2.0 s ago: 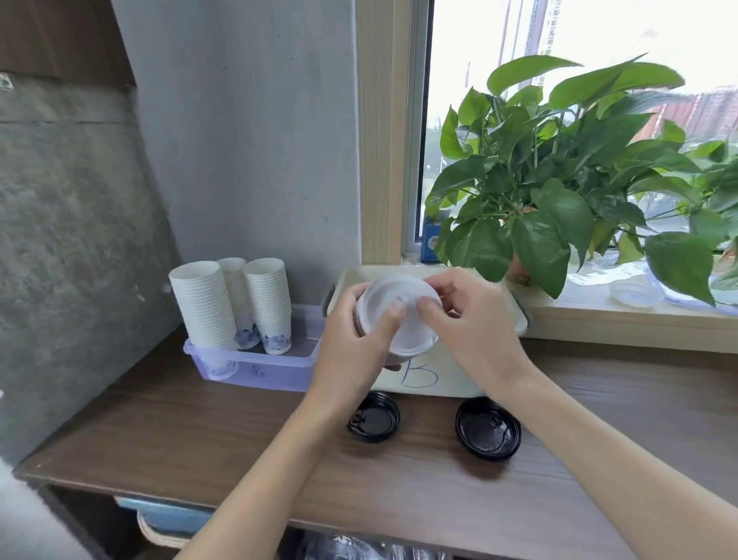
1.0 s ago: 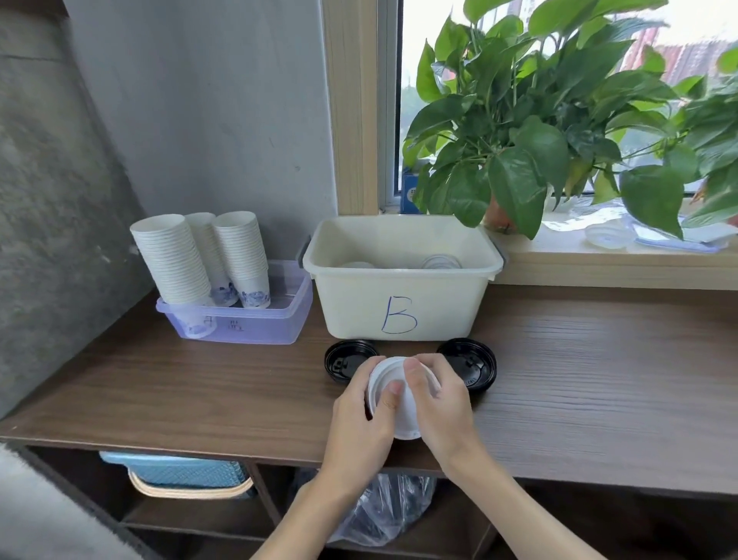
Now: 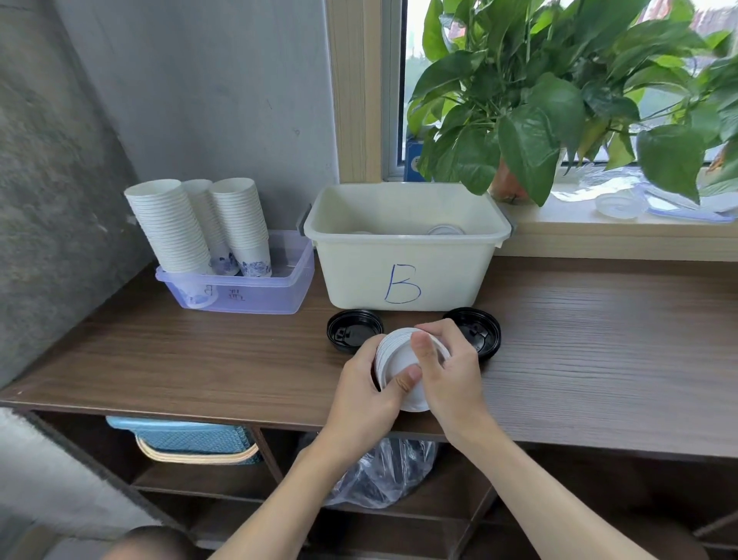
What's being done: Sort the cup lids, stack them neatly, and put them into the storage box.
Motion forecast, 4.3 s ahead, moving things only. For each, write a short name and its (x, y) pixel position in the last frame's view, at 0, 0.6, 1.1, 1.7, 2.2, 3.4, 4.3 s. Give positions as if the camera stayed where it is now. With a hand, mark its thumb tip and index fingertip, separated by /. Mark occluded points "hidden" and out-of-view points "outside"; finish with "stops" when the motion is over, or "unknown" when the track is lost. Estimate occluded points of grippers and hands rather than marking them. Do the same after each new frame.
large stack of white cup lids: (411, 368) (413, 363) (402, 370) (406, 363) (403, 364) (397, 292) (349, 188)
left hand: (420, 366)/(411, 340) (414, 354)/(402, 331) (403, 352)/(401, 337) (405, 347)/(399, 331) (405, 350)/(403, 337) (402, 284)/(396, 266) (347, 168)/(343, 188)
right hand: (414, 330)/(410, 337) (414, 334)/(411, 325) (399, 336)/(412, 341) (405, 326)/(403, 319) (409, 325)/(405, 331) (428, 253)/(400, 253) (423, 209)/(434, 233)

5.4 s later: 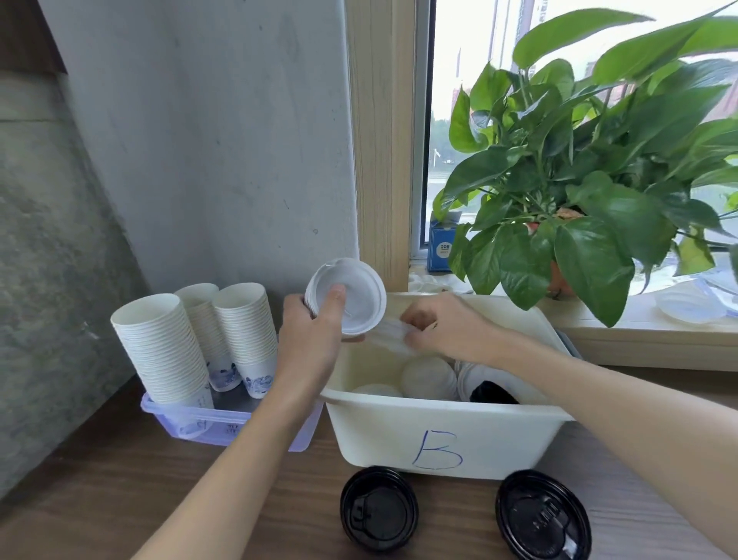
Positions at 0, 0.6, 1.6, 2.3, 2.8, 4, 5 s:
large stack of white cup lids: (346, 297) (361, 289) (372, 390) (448, 429) (462, 489) (491, 523) (494, 500)
small stack of translucent white lids: (392, 335) (436, 272) (423, 385) hidden hidden hidden hidden
left hand: (339, 281)/(331, 294) (350, 279)/(346, 255) (385, 386)/(373, 337) (426, 395)/(405, 335) (440, 460)/(436, 385) outside/(433, 401) (498, 504)/(422, 380)
right hand: (405, 341)/(401, 334) (444, 301)/(447, 283) (457, 389)/(449, 349) (444, 391)/(433, 363) (456, 438)/(449, 386) (518, 465)/(479, 405) (511, 420)/(489, 419)

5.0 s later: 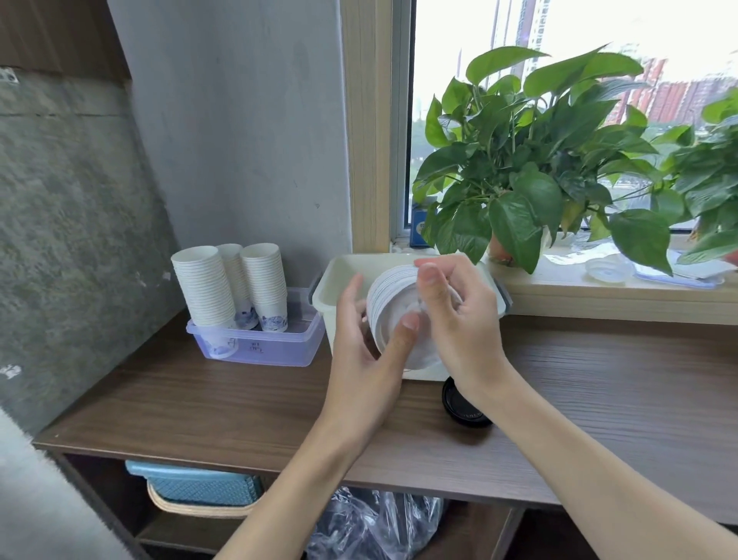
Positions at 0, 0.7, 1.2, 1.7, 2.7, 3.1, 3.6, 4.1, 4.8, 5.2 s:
large stack of white cup lids: (412, 315) (414, 329) (411, 324) (411, 327) (407, 332) (409, 328) (404, 333) (397, 332) (393, 333) (375, 343)
left hand: (412, 313)/(381, 270) (412, 324)/(406, 282) (411, 315)/(382, 267) (413, 320)/(399, 287) (408, 328)/(401, 297) (408, 325)/(396, 294) (408, 329)/(399, 297) (391, 325)/(383, 290) (387, 325)/(388, 302) (375, 332)/(368, 301)
right hand: (414, 263)/(410, 273) (394, 297)/(399, 282) (391, 297)/(387, 273) (396, 287)/(401, 283) (393, 293)/(386, 284) (408, 288)/(396, 276) (394, 290)/(384, 284) (391, 297)/(379, 278) (392, 297)/(378, 288) (384, 306)/(363, 300)

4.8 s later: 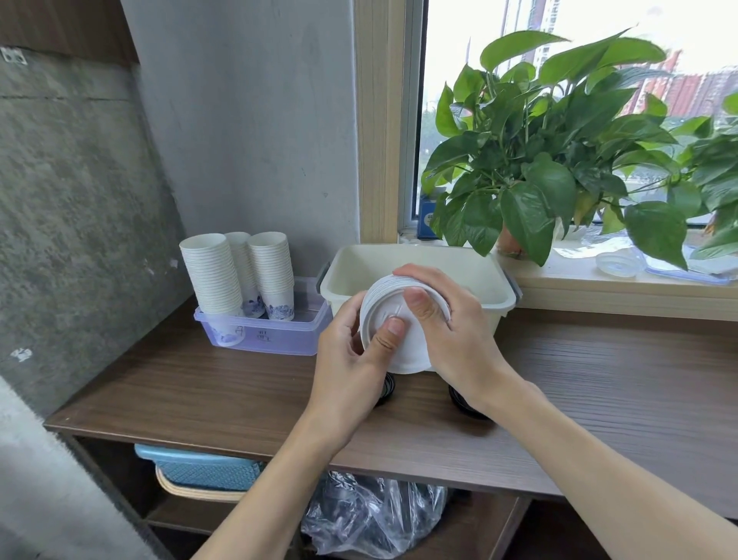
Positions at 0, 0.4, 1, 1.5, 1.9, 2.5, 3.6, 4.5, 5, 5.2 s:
large stack of white cup lids: (404, 322) (385, 332) (366, 249) (368, 242) (364, 259) (355, 252) (370, 234) (366, 227) (369, 226) (382, 234)
small stack of white cup lids: hidden hidden hidden (365, 328) (365, 328) (362, 318) (404, 226) (396, 231) (396, 236) (394, 239)
left hand: (398, 314)/(399, 291) (386, 321)/(379, 290) (360, 241)/(358, 245) (368, 234)/(358, 231) (365, 251)/(352, 243) (353, 246)/(339, 234) (373, 224)/(377, 208) (393, 224)/(375, 205) (394, 230)/(374, 205) (396, 230)/(379, 207)
right hand: (405, 286)/(390, 277) (396, 295)/(374, 289) (442, 315)/(434, 319) (399, 311)/(398, 291) (390, 330)/(385, 297) (359, 335)/(352, 311) (421, 199)/(396, 222) (397, 212)/(410, 225) (397, 212)/(407, 229) (391, 217)/(406, 230)

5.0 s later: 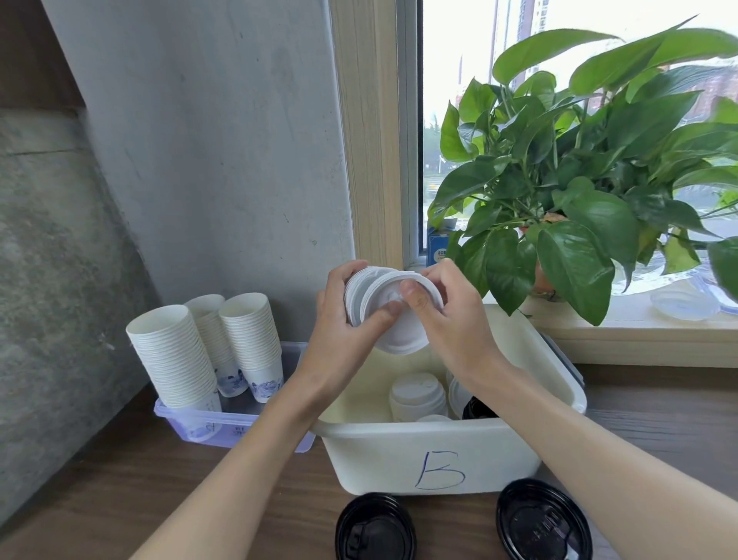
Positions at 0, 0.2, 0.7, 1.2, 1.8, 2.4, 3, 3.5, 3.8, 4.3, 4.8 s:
large stack of white cup lids: (364, 297) (383, 306) (398, 315) (397, 319) (403, 312) (406, 319) (405, 314) (405, 318) (399, 335) (397, 322) (397, 325)
left hand: (399, 305)/(371, 266) (402, 306)/(377, 268) (393, 298)/(394, 274) (392, 302)/(400, 282) (405, 310)/(390, 268) (402, 320)/(400, 278) (408, 323)/(387, 266) (405, 324)/(392, 275) (396, 344)/(400, 283) (405, 325)/(393, 288) (402, 328)/(390, 292)
right hand: (401, 278)/(415, 294) (394, 284)/(415, 295) (396, 292)/(395, 274) (394, 284)/(386, 278) (405, 286)/(400, 267) (403, 284)/(395, 283) (404, 285)/(398, 269) (403, 285)/(398, 283) (382, 319)/(382, 295) (390, 302)/(386, 274) (392, 293)/(388, 284)

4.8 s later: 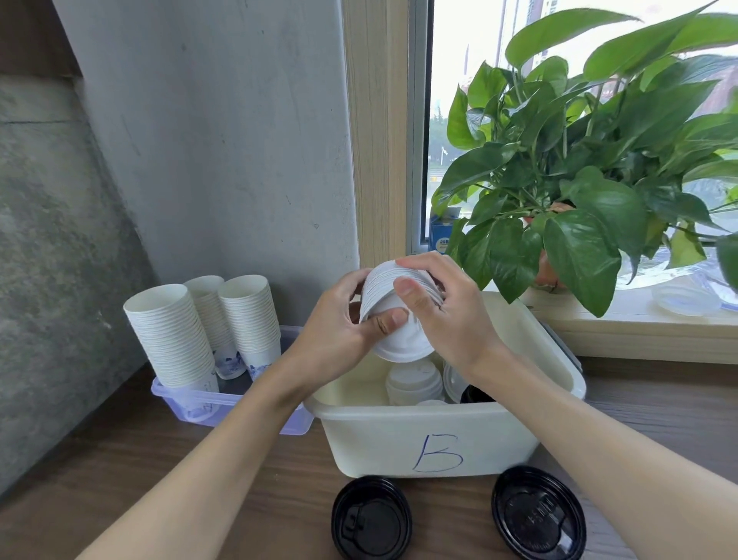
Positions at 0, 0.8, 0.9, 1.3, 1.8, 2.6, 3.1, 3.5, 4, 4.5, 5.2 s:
left hand: (405, 313)/(393, 277) (404, 324)/(388, 265) (405, 326)/(390, 267) (402, 313)/(378, 262) (400, 330)/(389, 265) (392, 327)/(395, 271) (388, 315)/(385, 261) (387, 311)/(381, 263) (408, 329)/(392, 263) (404, 325)/(397, 268) (402, 323)/(386, 270)
right hand: (397, 276)/(392, 268) (404, 270)/(390, 262) (402, 268)/(389, 264) (416, 255)/(396, 256) (400, 271)/(390, 265) (402, 266)/(389, 271) (401, 278)/(389, 264) (395, 280)/(388, 263) (388, 289)/(387, 258) (387, 285)/(385, 269) (400, 280)/(392, 265)

